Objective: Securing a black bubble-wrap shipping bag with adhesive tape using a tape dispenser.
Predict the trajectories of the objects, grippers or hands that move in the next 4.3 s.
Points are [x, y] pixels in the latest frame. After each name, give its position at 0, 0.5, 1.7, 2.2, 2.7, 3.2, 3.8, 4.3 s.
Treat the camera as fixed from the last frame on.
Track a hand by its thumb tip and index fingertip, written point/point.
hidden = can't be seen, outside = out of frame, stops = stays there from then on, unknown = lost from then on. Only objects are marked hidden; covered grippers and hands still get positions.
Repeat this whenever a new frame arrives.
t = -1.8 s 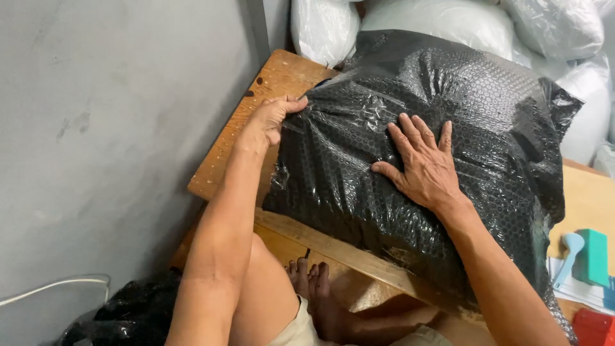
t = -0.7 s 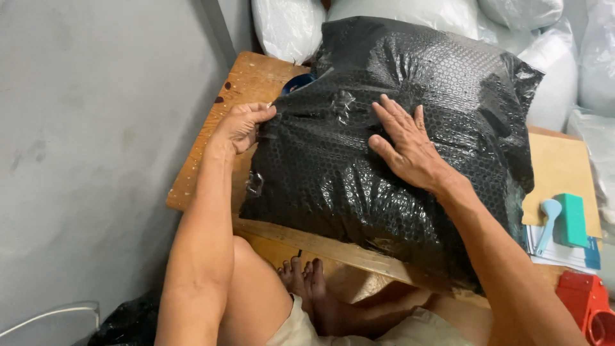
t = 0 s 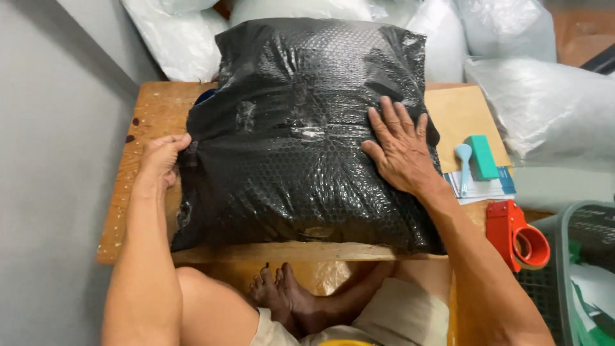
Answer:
black bubble-wrap package: [309, 136] [329, 126] [342, 119] [341, 114] [343, 119] [352, 120] [350, 116] [349, 140]
left hand: [186, 135]/[184, 136] [305, 105]/[280, 72] [440, 165]/[441, 136] [447, 168]/[452, 134] [445, 175]/[471, 134] [474, 178]/[485, 132] [462, 181]/[461, 147] [521, 270]/[513, 241]
right hand: [363, 144]/[371, 110] [448, 131]/[447, 130] [462, 129]/[462, 127] [457, 134]/[465, 125] [456, 133]/[457, 129] [465, 131]/[467, 129] [488, 144]/[500, 139] [492, 253]/[512, 250]

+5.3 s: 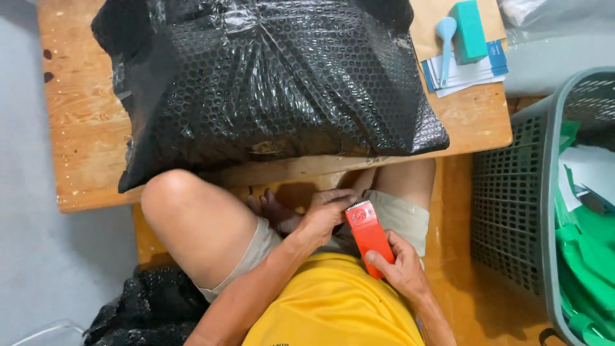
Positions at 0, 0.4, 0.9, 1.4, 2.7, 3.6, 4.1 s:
black bubble-wrap package: [269, 53] [269, 53] [269, 53] [269, 53] [269, 53] [269, 53] [272, 26]
red tape dispenser: [369, 237] [358, 234] [357, 238] [367, 252] [501, 132] stops
piece of clear tape: hidden [342, 197] [333, 189] hidden [381, 160] [503, 40] hidden
left hand: [351, 201]/[356, 194] [340, 196]/[340, 185] [332, 192]/[329, 179] [366, 230]/[371, 214] [333, 162]/[375, 121] [379, 80]/[376, 37] [380, 93]/[377, 51]
right hand: [371, 257]/[372, 249] [356, 246]/[357, 240] [355, 252]/[358, 252] [360, 254]/[357, 247] [411, 166]/[419, 129] [482, 38]/[536, 6] [389, 38]/[454, 1]

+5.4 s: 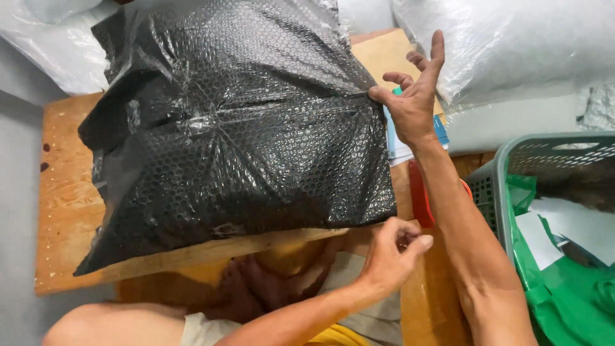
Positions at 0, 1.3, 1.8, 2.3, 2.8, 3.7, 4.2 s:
black bubble-wrap package: [240, 117] [236, 127] [225, 121] [223, 129] [217, 128] [145, 144] [142, 145]
light blue brush: [387, 123] [387, 123] [386, 159] [385, 195] [401, 122] [356, 135] [356, 135]
piece of clear tape: hidden [137, 138] hidden hidden hidden [176, 108] [178, 103]
left hand: [425, 242]/[415, 235] [89, 119]/[93, 131] [73, 108]/[77, 120] [61, 106]/[77, 138] [85, 134]/[78, 129] [188, 257]/[185, 249] [189, 238]/[180, 230]
right hand: [373, 95]/[438, 35] [129, 197]/[143, 133] [353, 123]/[387, 94] [384, 198]/[406, 169] [419, 141]/[449, 105] [180, 132]/[177, 93] [181, 131]/[179, 79]

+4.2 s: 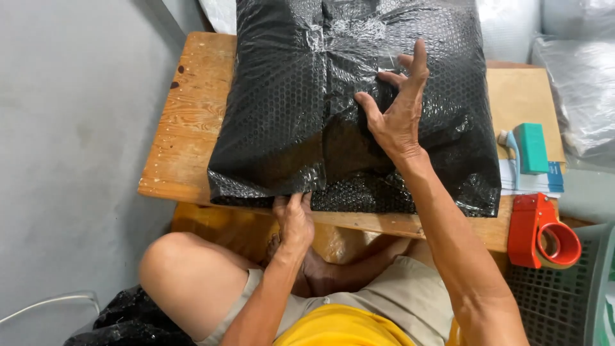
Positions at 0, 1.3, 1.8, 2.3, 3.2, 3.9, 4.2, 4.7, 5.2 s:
piece of clear tape: [387, 67] [350, 170] [361, 184] [332, 187] stops
left hand: [302, 189]/[296, 179] [315, 200]/[313, 194] [319, 200]/[304, 224] [324, 203]/[318, 216] [324, 204]/[320, 207] [330, 212]/[324, 203] [329, 205]/[324, 216] [332, 206]/[329, 213] [324, 208]/[321, 206]
right hand: [358, 93]/[421, 47] [325, 194]/[388, 169] [367, 218]/[410, 186] [342, 221]/[374, 183] [340, 194]/[364, 175] [355, 204]/[372, 193] [354, 206]/[369, 195] [350, 205]/[361, 194] [346, 208]/[359, 196]

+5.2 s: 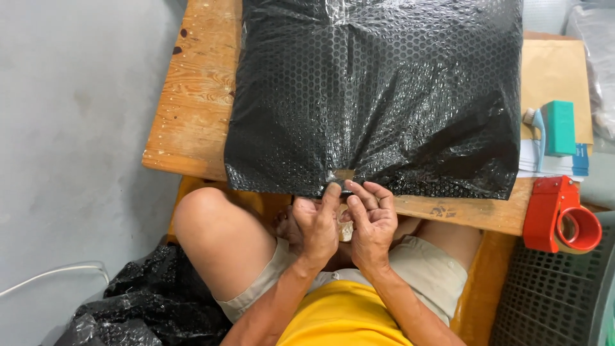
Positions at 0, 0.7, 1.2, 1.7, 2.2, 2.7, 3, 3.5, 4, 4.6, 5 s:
left hand: [330, 196]/[327, 194] [337, 195]/[333, 188] [332, 188]/[324, 183] [330, 181]/[322, 184] [322, 177]/[314, 180] [329, 177]/[323, 194] [328, 174]/[318, 188] [331, 182]/[310, 172] [307, 163]/[297, 164] [281, 158]/[274, 170] [268, 138]/[260, 162]
right hand: [354, 198]/[369, 185] [328, 249]/[337, 174] [364, 211]/[347, 212] [345, 178]/[337, 178] [340, 170]/[333, 177] [342, 179]/[338, 187] [342, 189]/[341, 189] [334, 191]/[335, 190] [401, 182]/[385, 190] [371, 160]/[374, 146] [362, 181]/[370, 152]

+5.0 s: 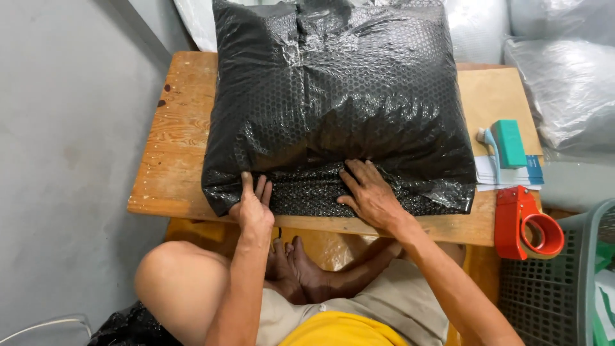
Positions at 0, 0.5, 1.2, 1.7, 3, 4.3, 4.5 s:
black bubble-wrap package: [336, 102] [332, 99] [336, 121] [334, 114] stops
left hand: [247, 170]/[243, 193] [237, 167]/[255, 171] [226, 195]/[231, 203] [195, 198]/[212, 195] [343, 182]/[347, 175] [306, 184]/[293, 187] [254, 192]/[253, 193]
right hand: [336, 199]/[341, 172] [355, 202]/[361, 209] [331, 221]/[339, 214] [317, 205]/[318, 183] [360, 193]/[361, 184] [370, 191]/[385, 176] [370, 193]/[388, 181]

